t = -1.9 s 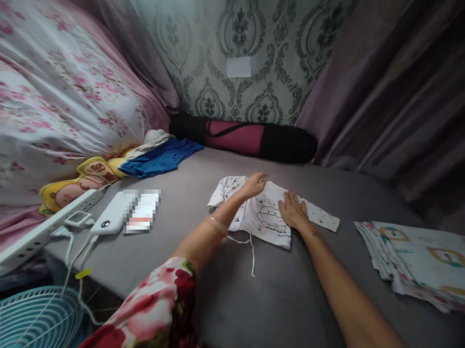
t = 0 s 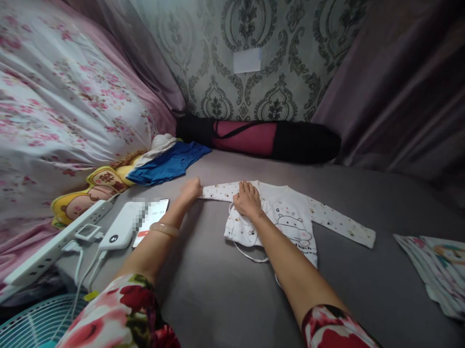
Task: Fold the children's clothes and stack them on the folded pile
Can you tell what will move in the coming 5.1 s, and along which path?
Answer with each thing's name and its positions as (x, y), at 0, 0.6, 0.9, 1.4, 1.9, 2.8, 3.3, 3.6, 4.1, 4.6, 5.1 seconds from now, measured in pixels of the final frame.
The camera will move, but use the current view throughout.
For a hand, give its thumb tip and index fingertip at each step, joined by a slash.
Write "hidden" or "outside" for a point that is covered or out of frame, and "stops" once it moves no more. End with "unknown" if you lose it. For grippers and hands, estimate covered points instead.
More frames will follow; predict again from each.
white patterned baby shirt: (273, 216) (274, 217) (273, 217) (263, 215) (268, 219) (269, 220) (272, 223) (270, 222) stops
left hand: (201, 188)/(201, 186) (234, 194)/(233, 186) (214, 191)/(213, 184) (210, 191)/(209, 183) (223, 219)/(226, 218) (226, 230)/(228, 224) (232, 237)/(236, 230) (254, 242)/(249, 238) (253, 230)/(254, 234) (269, 245)/(272, 244) (276, 248)/(278, 248)
right hand: (238, 194)/(241, 183) (238, 194)/(242, 182) (239, 194)/(242, 182) (260, 190)/(258, 178) (309, 241)/(303, 240) (315, 265)/(311, 249) (288, 284)/(295, 286) (275, 276)/(277, 287) (273, 234)/(271, 236) (270, 228)/(264, 220) (269, 223)/(265, 219)

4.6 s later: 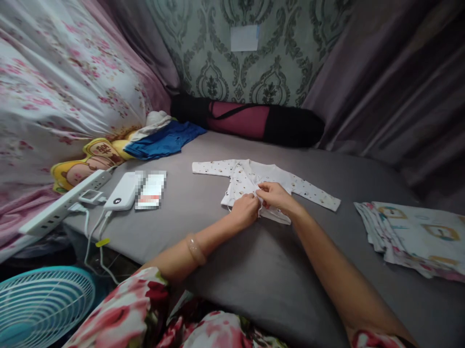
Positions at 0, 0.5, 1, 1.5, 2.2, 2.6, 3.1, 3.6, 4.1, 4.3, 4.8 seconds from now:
left hand: (255, 208)/(258, 208) (261, 210)/(263, 211) (228, 204)/(231, 201) (231, 203)/(232, 197) (226, 208)/(228, 207) (237, 211)/(237, 197) (239, 213)/(242, 202) (227, 195)/(224, 198) (222, 195)/(220, 199) (219, 192)/(219, 196) (228, 190)/(225, 194)
right hand: (257, 193)/(253, 189) (257, 189)/(253, 188) (256, 180)/(255, 186) (253, 176)/(253, 177) (261, 169)/(256, 168) (232, 180)/(237, 169) (238, 169)/(243, 161) (237, 174)/(237, 173) (233, 189)/(231, 189) (237, 197)/(232, 194) (233, 200)/(233, 202)

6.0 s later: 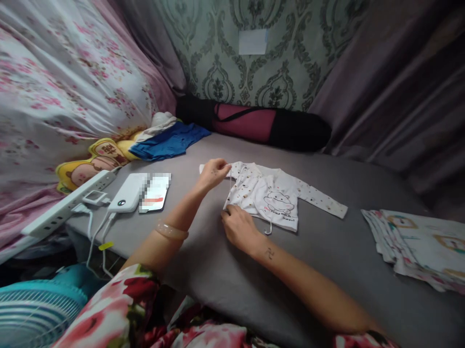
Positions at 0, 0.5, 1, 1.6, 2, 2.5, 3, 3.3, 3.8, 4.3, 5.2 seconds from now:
left hand: (231, 167)/(228, 173) (248, 202)/(250, 198) (246, 200)/(251, 196) (256, 182)/(254, 182) (255, 180)/(255, 180) (258, 180)/(255, 180) (258, 190)/(251, 185) (251, 197)/(252, 190) (266, 191)/(270, 186) (296, 196)/(294, 195) (255, 197)/(248, 191)
right hand: (226, 220)/(224, 221) (259, 208)/(259, 206) (255, 217)/(254, 214) (262, 226)/(254, 218) (270, 219)/(267, 221) (267, 226)/(263, 224) (305, 221)/(303, 223) (289, 227)/(292, 221) (292, 226)/(286, 220) (291, 227)/(284, 222) (292, 232)/(284, 222)

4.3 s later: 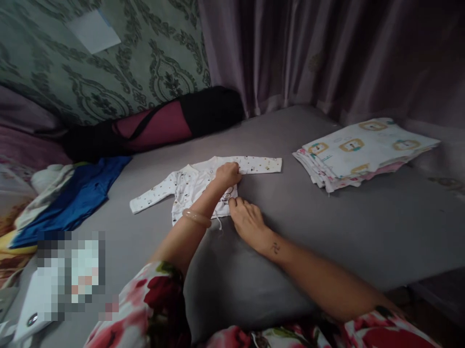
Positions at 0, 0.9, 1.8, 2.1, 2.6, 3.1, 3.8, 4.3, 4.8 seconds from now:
left hand: (237, 174)/(237, 174) (199, 200)/(192, 197) (196, 204)/(192, 196) (206, 197)/(206, 191) (231, 188)/(236, 184) (249, 191)/(241, 178) (279, 216)/(264, 194) (210, 203)/(212, 201) (200, 211)/(205, 202)
right hand: (239, 210)/(232, 208) (242, 213)/(234, 206) (244, 210)/(240, 205) (255, 184)/(253, 181) (274, 161)/(276, 161) (273, 150)/(275, 149) (227, 167)/(228, 158) (221, 156)/(220, 158) (220, 156)/(221, 156)

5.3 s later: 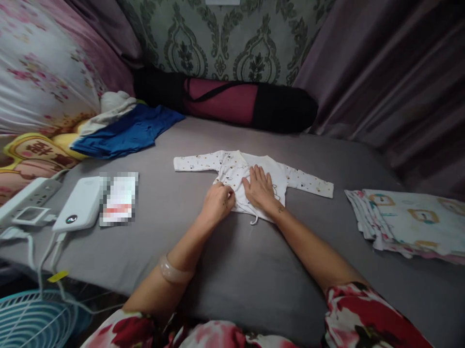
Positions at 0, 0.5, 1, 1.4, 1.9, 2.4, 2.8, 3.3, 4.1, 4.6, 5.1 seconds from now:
left hand: (231, 193)/(233, 195) (210, 190)/(207, 198) (216, 202)/(208, 208) (217, 202)/(208, 206) (216, 175)/(214, 185) unknown
right hand: (244, 178)/(251, 167) (246, 209)/(250, 210) (252, 202)/(257, 208) (241, 191)/(245, 174) (234, 184)/(230, 177) (228, 188)/(224, 175) (226, 189)/(221, 177) (233, 185)/(239, 171) (262, 194)/(265, 180) (312, 182)/(308, 176) (328, 181)/(327, 181)

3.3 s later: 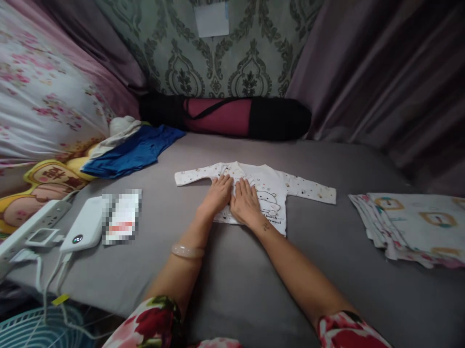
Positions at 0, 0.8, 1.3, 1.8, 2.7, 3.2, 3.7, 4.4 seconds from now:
left hand: (230, 188)/(233, 180) (256, 208)/(254, 192) (260, 199)/(257, 192) (283, 185)/(285, 178) (281, 197)/(277, 173) (243, 187)/(245, 171) (245, 189)/(249, 181) (241, 182)/(242, 176)
right hand: (232, 196)/(237, 182) (261, 204)/(264, 189) (312, 189)/(308, 183) (329, 187)/(328, 186) (294, 159)/(293, 158) (255, 171)/(254, 172) (267, 177)/(278, 170) (259, 176)/(268, 169)

